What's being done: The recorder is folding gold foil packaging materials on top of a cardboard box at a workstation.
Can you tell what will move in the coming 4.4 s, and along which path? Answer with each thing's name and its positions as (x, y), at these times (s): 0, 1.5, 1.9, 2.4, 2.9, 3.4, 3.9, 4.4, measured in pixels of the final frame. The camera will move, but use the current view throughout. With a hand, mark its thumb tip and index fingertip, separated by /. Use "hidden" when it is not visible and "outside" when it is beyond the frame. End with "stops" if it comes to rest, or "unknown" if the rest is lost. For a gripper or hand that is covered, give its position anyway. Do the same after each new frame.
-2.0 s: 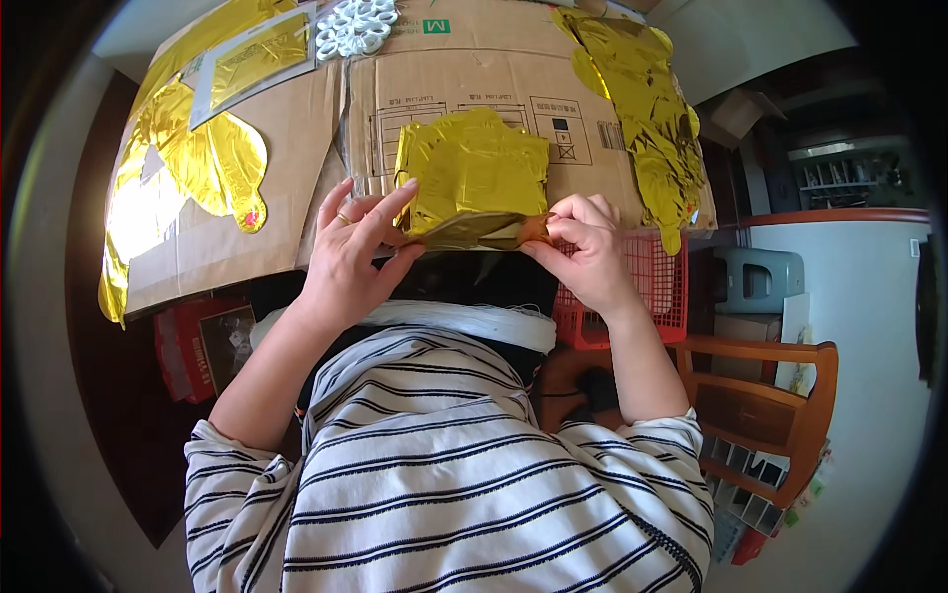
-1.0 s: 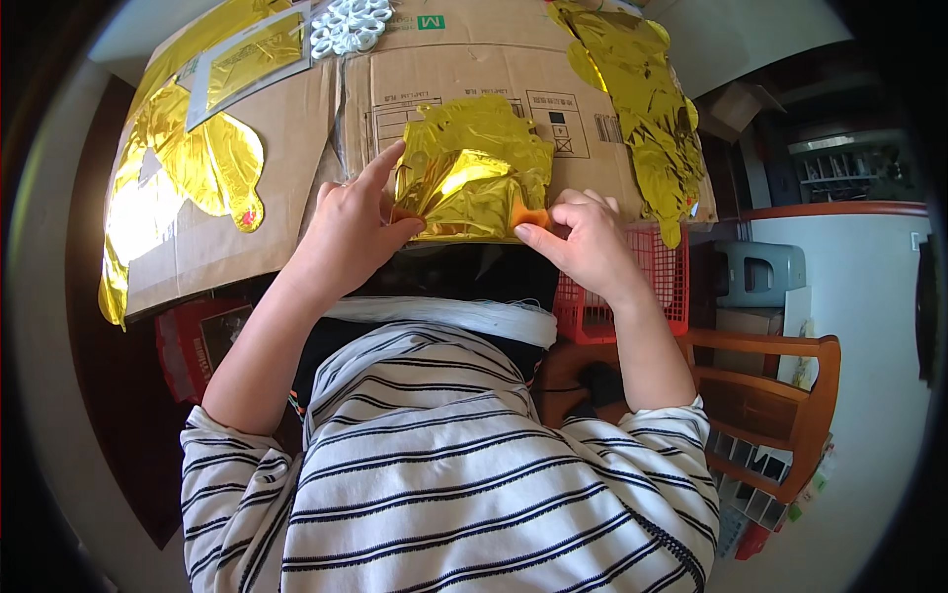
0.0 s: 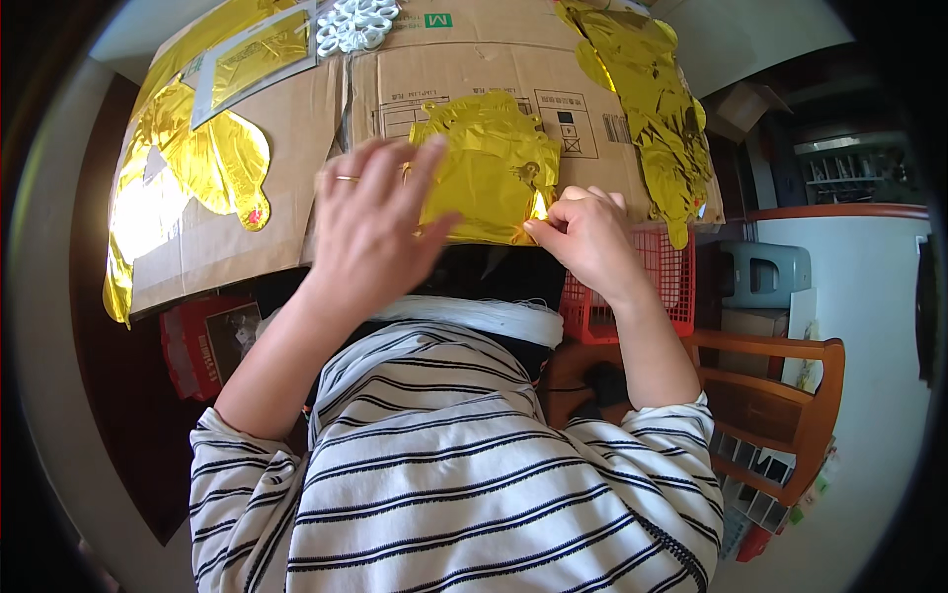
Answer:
folded gold foil balloon: (483, 173) (484, 170) (485, 170) (489, 175) (507, 203) (486, 172) (478, 159) (482, 163)
left hand: (441, 220)/(439, 134) (472, 252)/(490, 168) (468, 253)/(487, 168) (447, 259)/(492, 170) (425, 203)/(434, 183) (422, 151)/(429, 122) (411, 148)/(385, 91) (460, 183)/(432, 111)
right hand: (530, 228)/(552, 229) (523, 242)/(517, 204) (513, 247)/(504, 206) (533, 237)/(529, 214) (581, 252)/(574, 201) (544, 149)/(535, 143) (527, 134)/(518, 133) (533, 136)/(528, 145)

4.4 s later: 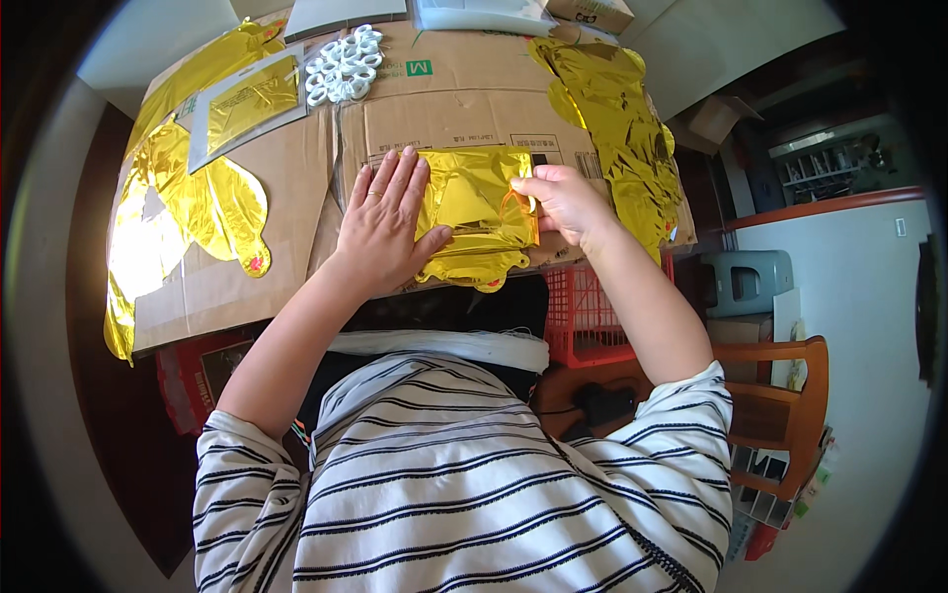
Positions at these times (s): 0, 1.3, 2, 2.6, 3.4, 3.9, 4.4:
left hand: (445, 229)/(417, 161) (447, 235)/(416, 162) (446, 235)/(415, 158) (445, 234)/(415, 158) (446, 237)/(418, 157) (421, 237)/(386, 159) (405, 250)/(389, 195)
right hand: (511, 180)/(506, 187) (540, 163)/(539, 151) (529, 152)/(511, 141) (534, 150)/(514, 142) (522, 157)/(514, 152) (522, 155)/(522, 160) (526, 215)/(534, 176)

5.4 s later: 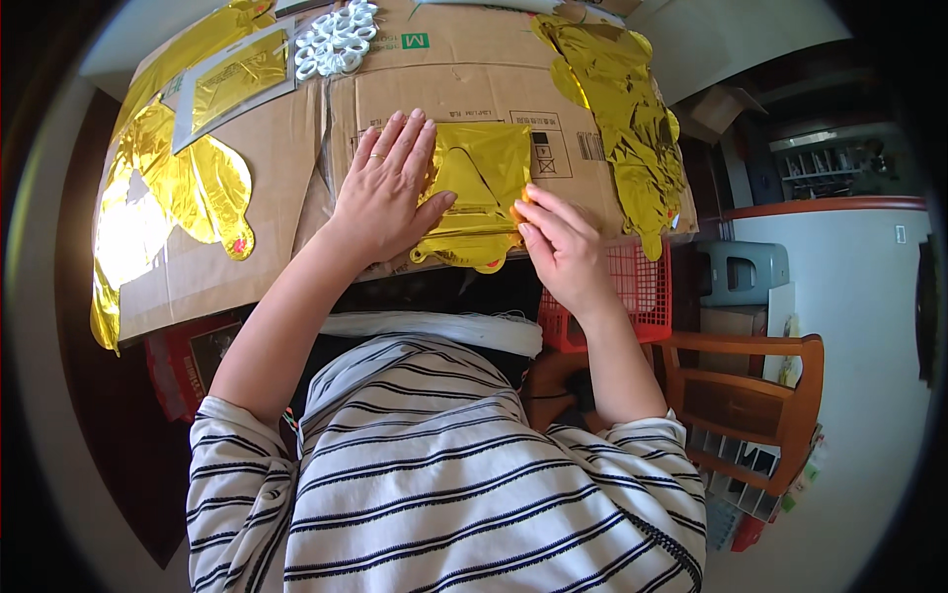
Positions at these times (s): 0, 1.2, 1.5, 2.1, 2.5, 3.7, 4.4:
left hand: (445, 191)/(427, 121) (446, 195)/(421, 126) (484, 189)/(451, 113) unknown
right hand: (525, 225)/(523, 203) (464, 203)/(499, 138) (467, 199)/(498, 138) (541, 133)/(536, 120) (526, 133)/(515, 120) (527, 130)/(514, 119) (516, 133)/(505, 126)

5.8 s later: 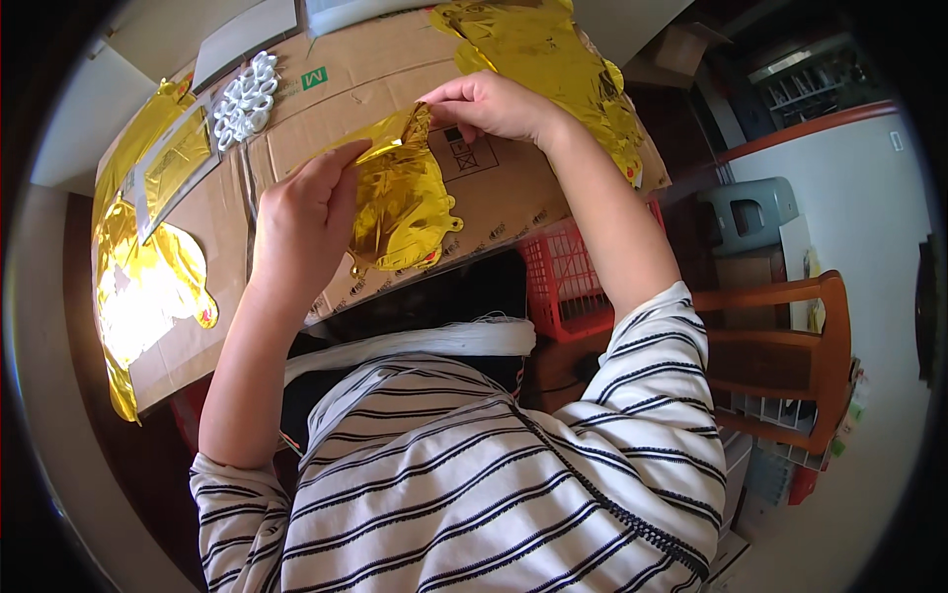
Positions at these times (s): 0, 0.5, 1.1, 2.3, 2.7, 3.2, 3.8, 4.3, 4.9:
left hand: (350, 169)/(361, 148) (348, 163)/(361, 143) (350, 165)/(364, 143) (356, 173)/(374, 147) (373, 196)/(387, 163) (412, 229)/(420, 187) (410, 232)/(420, 189) (412, 227)/(421, 187) (427, 234)/(420, 183)
right hand: (428, 113)/(413, 110) (419, 113)/(415, 114) (420, 126)/(420, 118) (425, 125)/(441, 117) (423, 117)/(422, 115) (440, 127)/(429, 123) (439, 117)/(437, 114) (437, 114)/(437, 116) (436, 116)/(442, 125)

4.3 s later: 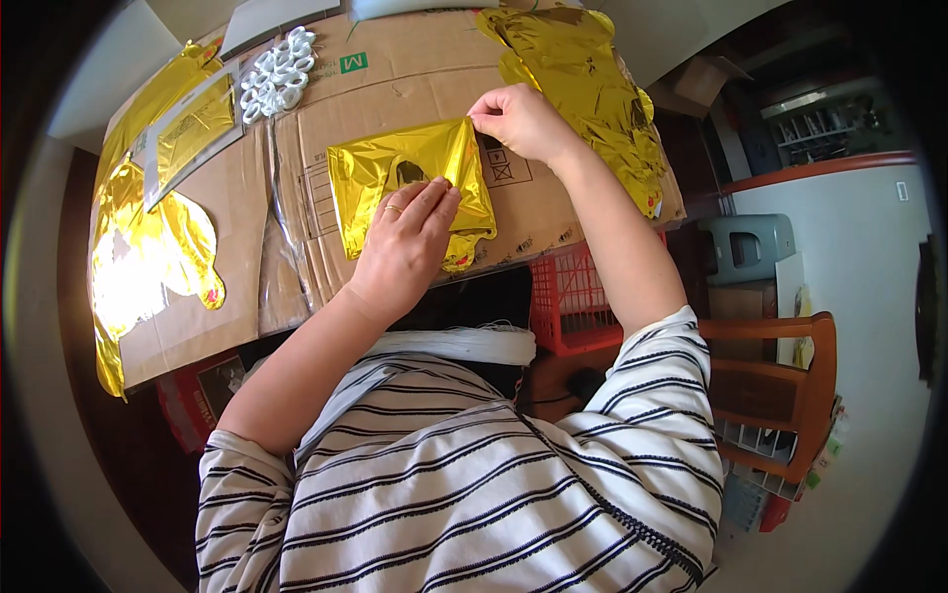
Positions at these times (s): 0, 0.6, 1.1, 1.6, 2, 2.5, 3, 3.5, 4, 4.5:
folded gold foil balloon: (410, 190) (413, 190) (424, 191) (417, 195) (420, 192) (415, 192) (408, 196) (403, 197) (391, 199) (403, 199)
left hand: (439, 229)/(455, 191) (458, 239)/(459, 188) (407, 214)/(366, 144) (410, 213)/(368, 146) unknown
right hand: (473, 119)/(472, 120) (474, 121)/(478, 131) (477, 124)/(495, 130) (440, 181)/(456, 116) (451, 180)/(470, 114) (435, 197)/(455, 118) (430, 205)/(444, 130) (416, 201)/(432, 127) unknown

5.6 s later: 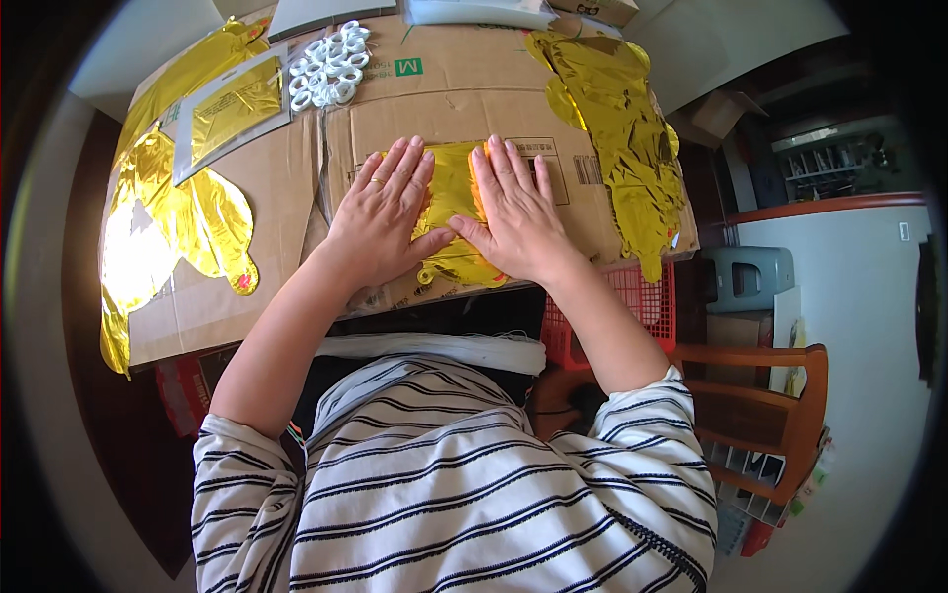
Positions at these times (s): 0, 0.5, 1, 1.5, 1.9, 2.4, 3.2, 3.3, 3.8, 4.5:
folded gold foil balloon: (449, 205) (452, 205) (451, 211) (450, 208) (454, 208) (446, 209) (457, 236) stops
right hand: (453, 219)/(484, 149) (522, 227)/(546, 167) (485, 264)/(505, 207) (492, 281)/(513, 221) (521, 184)/(525, 145) (466, 205)/(493, 143) (472, 239)/(499, 169) (475, 246)/(497, 174) (496, 297)/(495, 260) (505, 282)/(495, 261)

